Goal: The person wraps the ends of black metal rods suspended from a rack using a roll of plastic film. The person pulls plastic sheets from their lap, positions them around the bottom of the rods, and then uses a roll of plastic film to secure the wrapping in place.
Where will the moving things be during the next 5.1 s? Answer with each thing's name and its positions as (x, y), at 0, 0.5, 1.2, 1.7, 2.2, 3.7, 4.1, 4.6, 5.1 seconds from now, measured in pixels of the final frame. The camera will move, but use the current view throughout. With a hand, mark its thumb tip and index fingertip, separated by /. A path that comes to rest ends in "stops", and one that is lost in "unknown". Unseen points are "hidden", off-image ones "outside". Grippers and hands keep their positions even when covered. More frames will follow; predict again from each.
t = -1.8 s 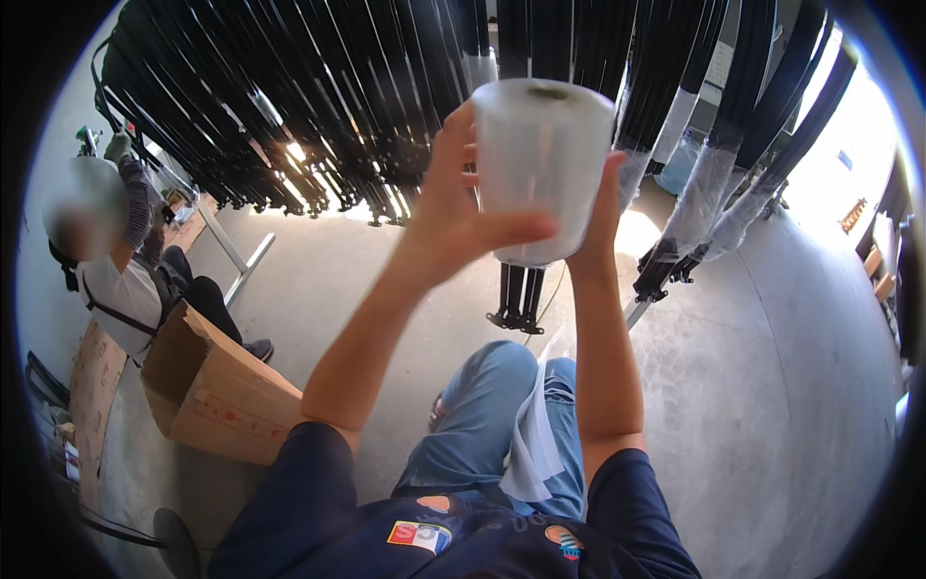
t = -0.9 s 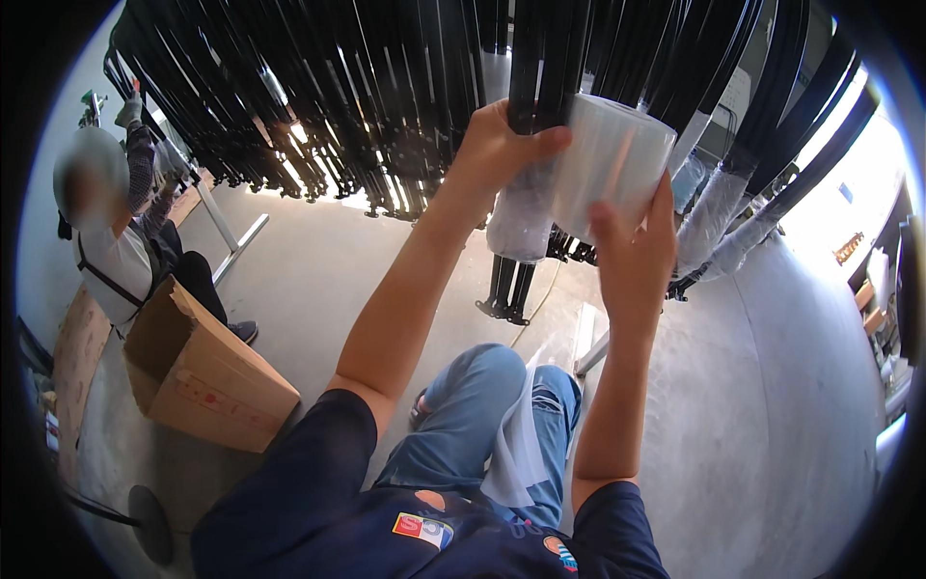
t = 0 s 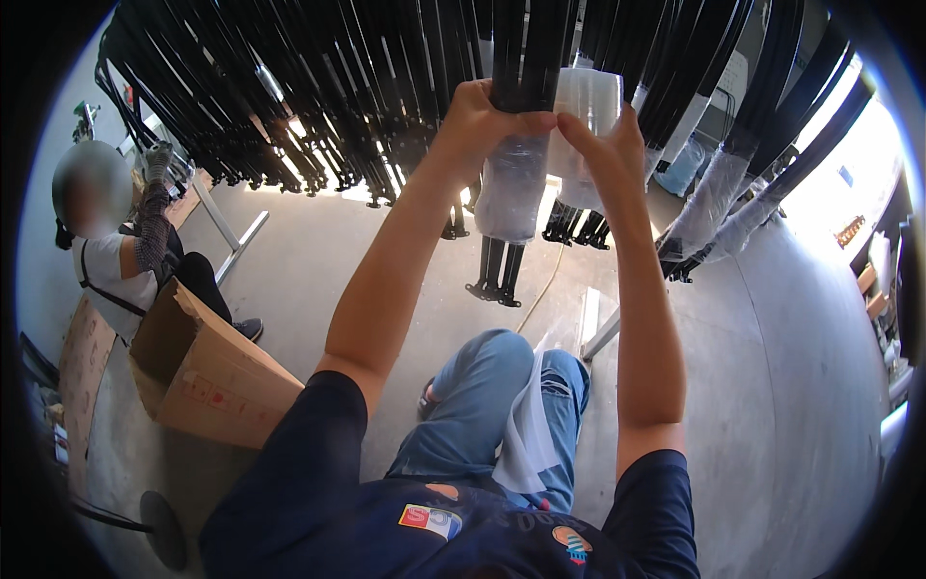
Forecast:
roll of clear plastic film: (587, 133) (615, 148) (639, 150) (642, 166) (594, 140) (489, 113) (473, 100) (457, 88) (435, 92)
film-wrapped bundle of black rods: (519, 130) (506, 130) (542, 132) (542, 106) (492, 89) (544, 142) (537, 139) (531, 144) (519, 139)
left hand: (556, 127)/(540, 109) (542, 122)/(521, 97) (557, 137)/(493, 66) (563, 119)/(507, 73) (510, 120)/(444, 64) (510, 118)/(463, 78) (517, 121)/(421, 79) (506, 111)/(406, 73) (485, 112)/(386, 83)
right hand: (559, 119)/(599, 108) (595, 147)/(643, 134) (583, 169)/(689, 149) (580, 186)/(690, 173) (542, 152)/(639, 129) (527, 136)/(534, 116) (547, 146)/(522, 104) (572, 136)/(525, 128) (554, 130)/(524, 130)

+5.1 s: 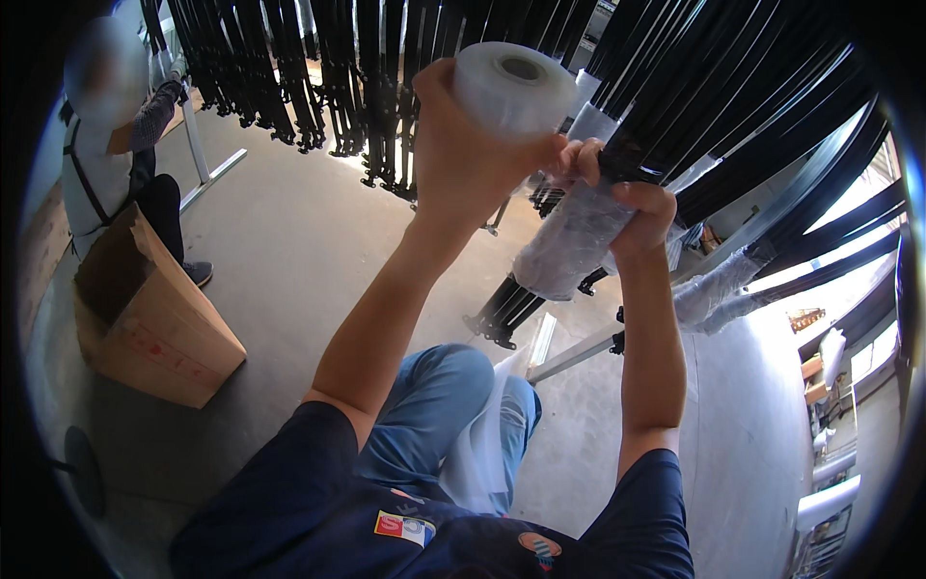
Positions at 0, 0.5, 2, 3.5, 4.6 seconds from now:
roll of clear plastic film: (514, 98) (535, 107) (514, 179) (535, 388) (545, 440)
film-wrapped bundle of black rods: (600, 195) (607, 199) (603, 201) (586, 177) (573, 192)
white foam plastic sheet: (477, 452) (477, 452) (477, 452) (477, 452) (467, 469)
left hand: (559, 142)/(461, 65) (568, 158)/(477, 68) (495, 218)/(454, 127) (525, 420)/(503, 347) (472, 426)/(490, 418)
right hand: (629, 195)/(591, 177) (653, 196)/(579, 150) (653, 177)/(593, 183) (623, 165)/(652, 137) (550, 452)/(552, 426)

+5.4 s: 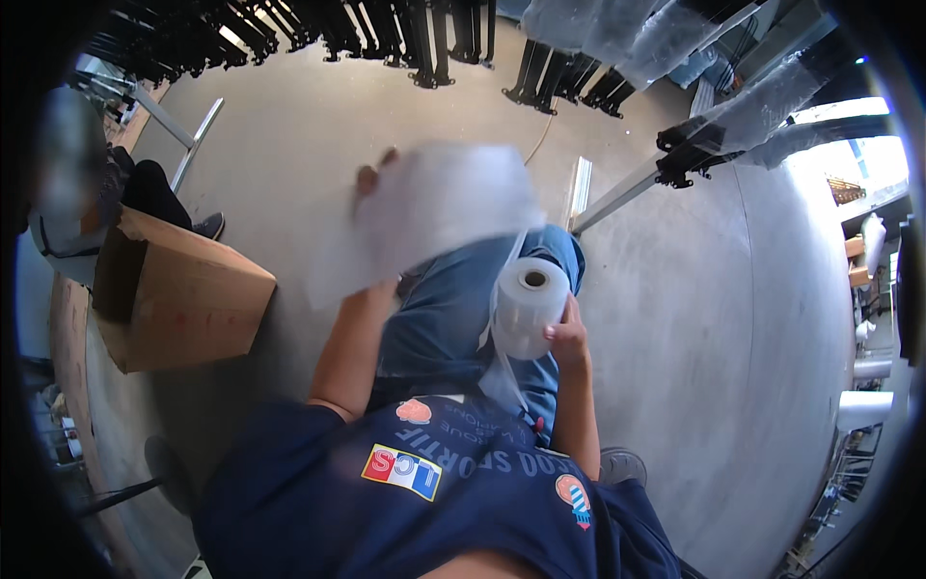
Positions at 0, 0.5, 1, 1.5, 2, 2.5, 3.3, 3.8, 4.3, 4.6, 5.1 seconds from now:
roll of clear plastic film: (530, 307) (446, 327) stops
white foam plastic sheet: (434, 210) (421, 224) outside hidden hidden hidden hidden outside outside (541, 209) (502, 141)
left hand: (418, 201)/(415, 184) (376, 197)/(389, 204) outside outside outside unknown
right hand: (544, 330)/(536, 275) (554, 220)/(524, 195) outside outside outside outside outside outside outside (671, 149)/(642, 146) (548, 96)/(563, 120)

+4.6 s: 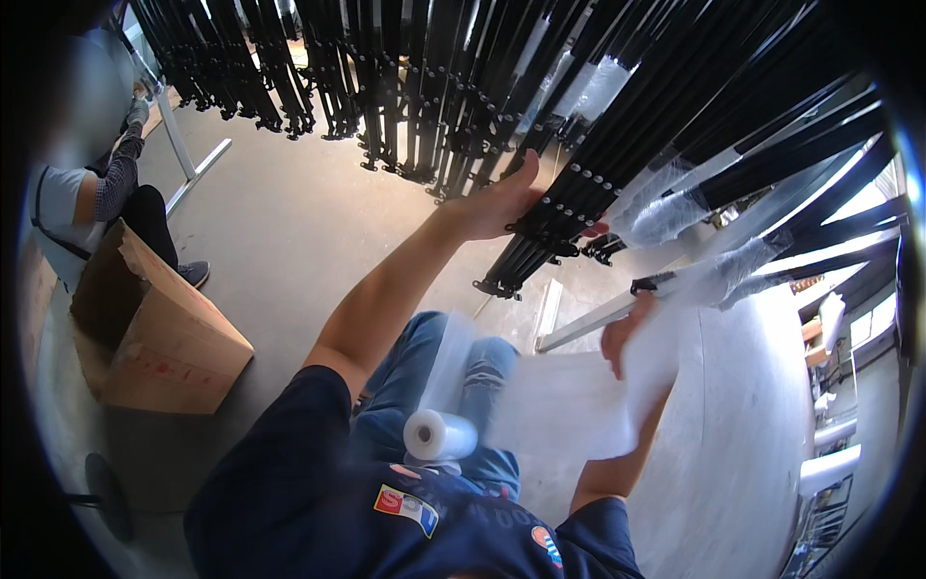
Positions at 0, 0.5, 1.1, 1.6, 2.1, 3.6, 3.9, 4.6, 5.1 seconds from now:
bundle of black riveted rods: (586, 181) (583, 179) (574, 170) (558, 157) (567, 169) (564, 160) (564, 158) (563, 162) (563, 153)
white foam plastic sheet: (579, 398) (542, 325) (555, 309) (566, 273) (557, 257) (527, 243) (542, 242) (537, 253) (546, 236)
left hand: (532, 142)/(589, 211) (520, 161)/(571, 225) (522, 229)/(585, 195) (482, 215)/(554, 177) (492, 176)/(553, 172) (519, 160)/(530, 157) (517, 143)/(538, 146) (522, 175)/(541, 152) (525, 249)/(519, 207)
right hand: (653, 338)/(633, 333) (565, 271)/(571, 289) (570, 252)/(559, 255) (573, 204)/(579, 195) (604, 230)/(607, 229) (583, 191)/(592, 189) (583, 183)/(599, 184) (579, 187)/(584, 186) (571, 189)/(570, 171)

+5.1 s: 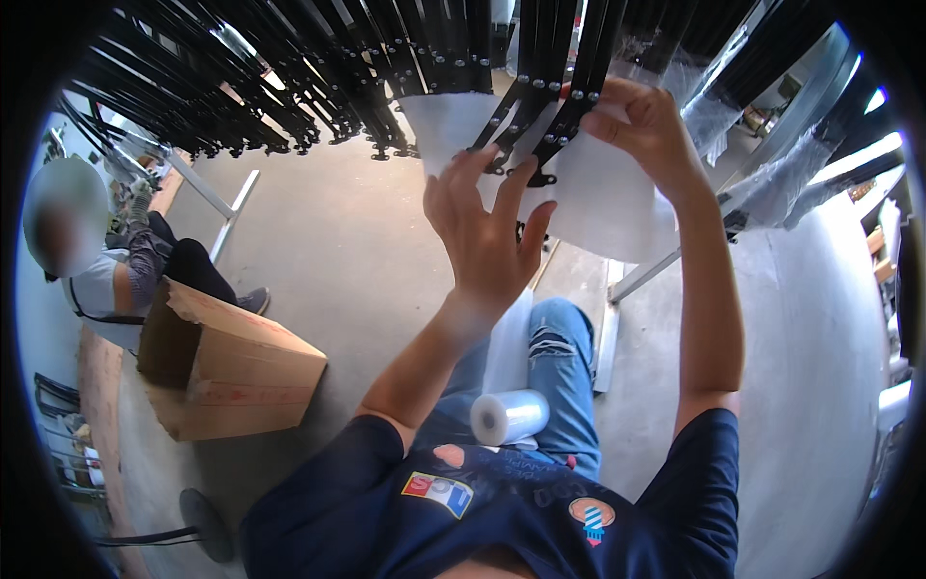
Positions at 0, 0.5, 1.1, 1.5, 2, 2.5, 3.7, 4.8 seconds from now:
bundle of black riveted rods: (554, 84) (549, 97) (555, 87) (558, 99) (578, 103) (590, 99) (595, 91) (530, 89)
white foam plastic sheet: (564, 181) (535, 171) (559, 197) (550, 192) (576, 197) (573, 212) (574, 160) (500, 190)
left hand: (545, 201)/(522, 157) (535, 185)/(519, 157) (511, 112)/(505, 106) (505, 116)/(505, 108) (539, 137)/(538, 113) (545, 148)/(545, 114) (550, 130)/(569, 97) (506, 123)/(516, 67)
right hand: (577, 122)/(571, 103) (577, 119)/(561, 88) (549, 100)/(551, 89) (545, 89)/(533, 83) (579, 115)/(561, 87) (606, 143)/(569, 89) (662, 87)/(651, 77) (579, 141)/(553, 139)

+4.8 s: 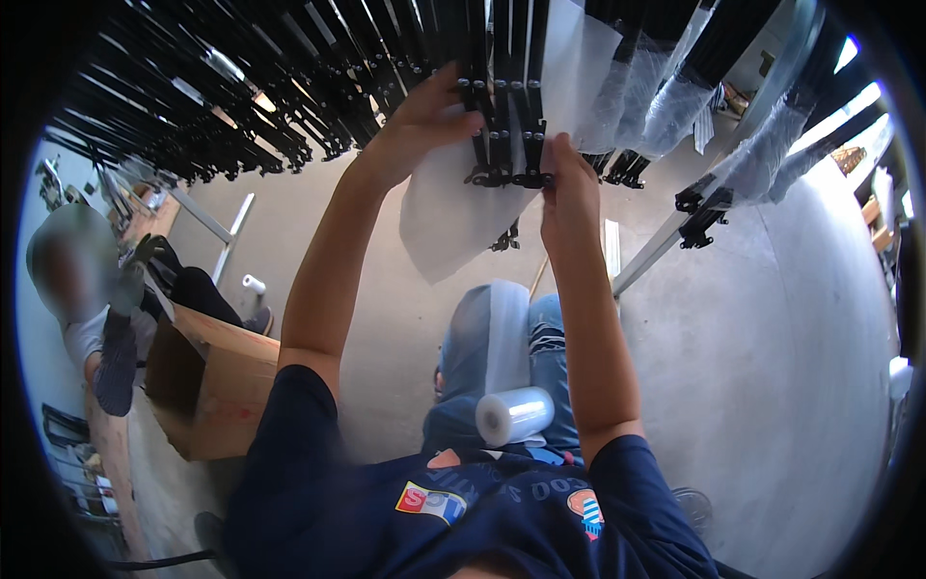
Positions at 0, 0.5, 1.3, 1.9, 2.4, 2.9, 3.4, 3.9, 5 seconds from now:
bundle of black riveted rods: (506, 90) (475, 93) (497, 90) (517, 91) (523, 92) (531, 90) (519, 91) (520, 87) (530, 81)
white foam plastic sheet: (485, 188) (430, 211) (402, 148) (416, 138) (435, 143) (462, 157) (459, 178) (465, 165) (508, 136)
left hand: (484, 124)/(491, 70) (446, 131)/(465, 98) (431, 88)/(413, 38) (337, 136)/(409, 100) (434, 88)/(505, 67) (462, 94)/(546, 99) (471, 73)/(556, 110) (439, 85)/(552, 93) (485, 147)/(532, 105)
right hand: (559, 136)/(534, 137) (531, 111)/(505, 118) (478, 129)/(468, 102) (498, 132)/(486, 96) (502, 135)/(500, 84) (508, 271)/(524, 263) (528, 201)/(513, 213) (569, 202)/(559, 188) (507, 177)/(526, 161)

